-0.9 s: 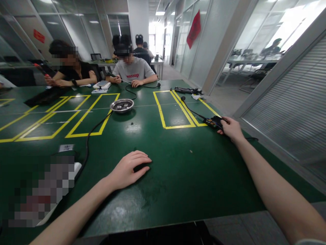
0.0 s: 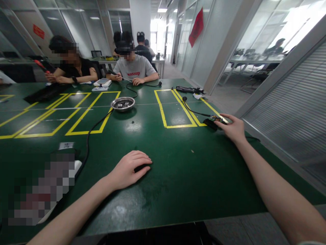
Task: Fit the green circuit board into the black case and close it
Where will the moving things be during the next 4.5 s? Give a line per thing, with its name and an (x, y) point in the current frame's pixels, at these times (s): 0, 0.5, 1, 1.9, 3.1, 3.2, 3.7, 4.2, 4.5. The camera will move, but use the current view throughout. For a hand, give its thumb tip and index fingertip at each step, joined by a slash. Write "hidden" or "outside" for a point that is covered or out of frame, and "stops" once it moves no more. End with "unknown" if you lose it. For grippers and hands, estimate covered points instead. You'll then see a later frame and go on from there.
green circuit board with black power cord: (218, 120) (213, 124) (167, 154) (157, 162) (155, 156) stops
black case base: (211, 125) (207, 126) (166, 160) (161, 176) (157, 168) stops
black case lid: hidden hidden (166, 145) (154, 149) (154, 146) stops
left hand: (149, 167)/(154, 166) (149, 167)/(154, 166) (148, 163)/(154, 158) (148, 163)/(149, 162) (145, 157)/(149, 155) (145, 157)/(149, 154) (145, 156)/(148, 153) (144, 154)/(146, 153) (144, 154)/(146, 154)
right hand: (213, 122)/(218, 116) (207, 127)/(208, 121) (170, 157)/(162, 147) (161, 172)/(154, 152) (159, 163)/(155, 151) (159, 161)/(155, 151) (161, 163)/(155, 149) (161, 160)/(156, 149) (167, 154)/(165, 152)

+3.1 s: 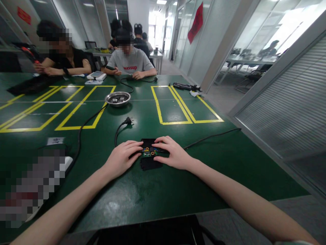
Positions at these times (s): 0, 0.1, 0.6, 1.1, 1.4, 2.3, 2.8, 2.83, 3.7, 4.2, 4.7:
green circuit board with black power cord: (149, 152) (149, 152) (148, 152) (149, 151) (149, 150) (151, 159) (151, 160) (150, 160) (149, 156) stops
left hand: (140, 154)/(144, 151) (140, 153)/(143, 151) (139, 152)/(143, 149) (139, 151)/(141, 149) (138, 150)/(141, 150) (138, 158)/(141, 158) (138, 161)/(141, 162) (138, 161)/(141, 161) (138, 157)/(141, 157) stops
right hand: (153, 159)/(149, 148) (154, 157)/(149, 147) (155, 159)/(150, 146) (155, 156)/(151, 146) (162, 151)/(159, 149) (165, 155)/(164, 157) (165, 157)/(164, 158) (165, 157)/(164, 158) (161, 155)/(159, 155) (161, 155)/(158, 156) (160, 156)/(159, 158)

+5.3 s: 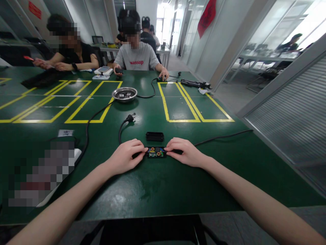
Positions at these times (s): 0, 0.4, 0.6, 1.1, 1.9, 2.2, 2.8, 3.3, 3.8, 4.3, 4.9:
black case lid: (155, 137) (155, 137) (155, 137) (155, 138) (156, 143) (156, 143) (156, 145) (156, 151) (157, 151) stops
left hand: (144, 152)/(147, 155) (144, 153)/(146, 157) (144, 153)/(146, 156) (149, 161)/(151, 142) (149, 159)/(151, 138) (148, 159)/(152, 138) (149, 160)/(150, 141) (150, 157)/(150, 152) (150, 155)/(152, 148) (153, 157)/(154, 149) (152, 157)/(158, 146)
right hand: (166, 153)/(166, 155) (166, 153)/(167, 156) (166, 154)/(163, 154) (163, 147)/(157, 143) (163, 146)/(158, 139) (163, 146)/(158, 139) (164, 146)/(160, 143) (163, 156)/(161, 153) (161, 157)/(160, 152) (160, 157)/(160, 153) (163, 159)/(160, 160)

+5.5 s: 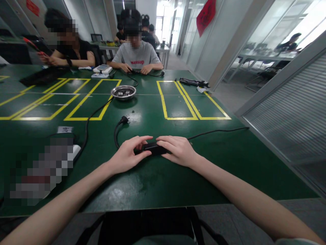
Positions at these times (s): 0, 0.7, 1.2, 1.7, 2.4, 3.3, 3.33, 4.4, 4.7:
green circuit board with black power cord: (154, 149) (154, 150) (157, 151) (157, 152) (155, 154) (155, 153) (155, 153) (217, 104) (210, 118)
black case base: (155, 152) (155, 152) (158, 155) (157, 155) (155, 156) (155, 155) (155, 155) (216, 105) (209, 119)
black case lid: (154, 146) (154, 148) (157, 149) (158, 149) (155, 151) (155, 151) (155, 151) (218, 102) (211, 117)
left hand: (151, 151)/(153, 139) (153, 154)/(152, 147) (151, 154)/(161, 148) (154, 158)/(159, 148) (154, 157)/(157, 145) (153, 157)/(153, 146) (153, 157)/(153, 146) (146, 149)/(148, 146) (145, 148)/(148, 147)
right hand: (158, 152)/(156, 146) (156, 154)/(154, 147) (160, 147)/(155, 147) (159, 152)/(155, 146) (157, 160)/(153, 152) (156, 158)/(153, 150) (156, 158)/(153, 150) (212, 104)/(220, 108) (207, 118)/(211, 118)

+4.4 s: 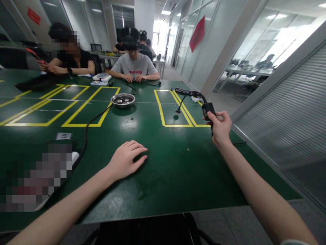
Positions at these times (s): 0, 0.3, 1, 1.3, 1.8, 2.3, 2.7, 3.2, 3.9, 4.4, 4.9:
green circuit board with black power cord: (209, 113) (204, 125) (209, 123) (208, 123) (208, 125) (209, 125) (213, 124) (215, 123) (188, 129) (147, 167) (147, 158)
black case base: (208, 114) (203, 126) (207, 123) (207, 123) (208, 127) (208, 127) (208, 127) (208, 127) (185, 132) (148, 171) (147, 174)
black case lid: (210, 111) (205, 124) (210, 122) (210, 122) (213, 121) (211, 121) (210, 121) hidden hidden hidden (147, 152)
left hand: (146, 155)/(147, 152) (145, 155)/(147, 153) (145, 154)/(146, 153) (145, 155)/(146, 154) (145, 156)/(147, 155) (145, 156)/(147, 155) (145, 157)/(147, 155) (145, 157)/(146, 155) (145, 156)/(147, 154) (150, 172)/(148, 165) (149, 161)/(148, 154)
right hand: (205, 113)/(212, 117) (201, 126)/(205, 125) (208, 124)/(208, 121) (209, 125)/(209, 120) (218, 120)/(215, 126) (213, 122)/(214, 123) (206, 124)/(213, 127) (212, 123)/(217, 123) (184, 132)/(186, 127) (149, 175)/(146, 167) (151, 170)/(145, 151)

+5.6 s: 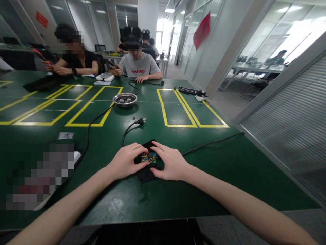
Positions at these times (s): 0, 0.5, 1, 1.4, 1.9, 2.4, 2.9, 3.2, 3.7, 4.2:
green circuit board with black power cord: (149, 158) (149, 159) (148, 157) (148, 156) (150, 156) (151, 157) (151, 157) (150, 156) (150, 150) (149, 168)
left hand: (148, 162)/(148, 156) (147, 162)/(147, 158) (148, 161)/(147, 152) (148, 158)/(145, 150) (147, 169)/(147, 154) (147, 169)/(147, 154) (148, 165)/(146, 153) (146, 158)/(145, 151) (140, 152)/(140, 153) (140, 168)/(138, 166)
right hand: (151, 171)/(148, 151) (151, 170)/(147, 150) (151, 165)/(149, 146) (151, 165)/(147, 144) (157, 157)/(154, 150) (153, 167)/(152, 151) (152, 167)/(152, 149) (155, 159)/(154, 150) (159, 149)/(161, 152) (159, 166)/(160, 167)

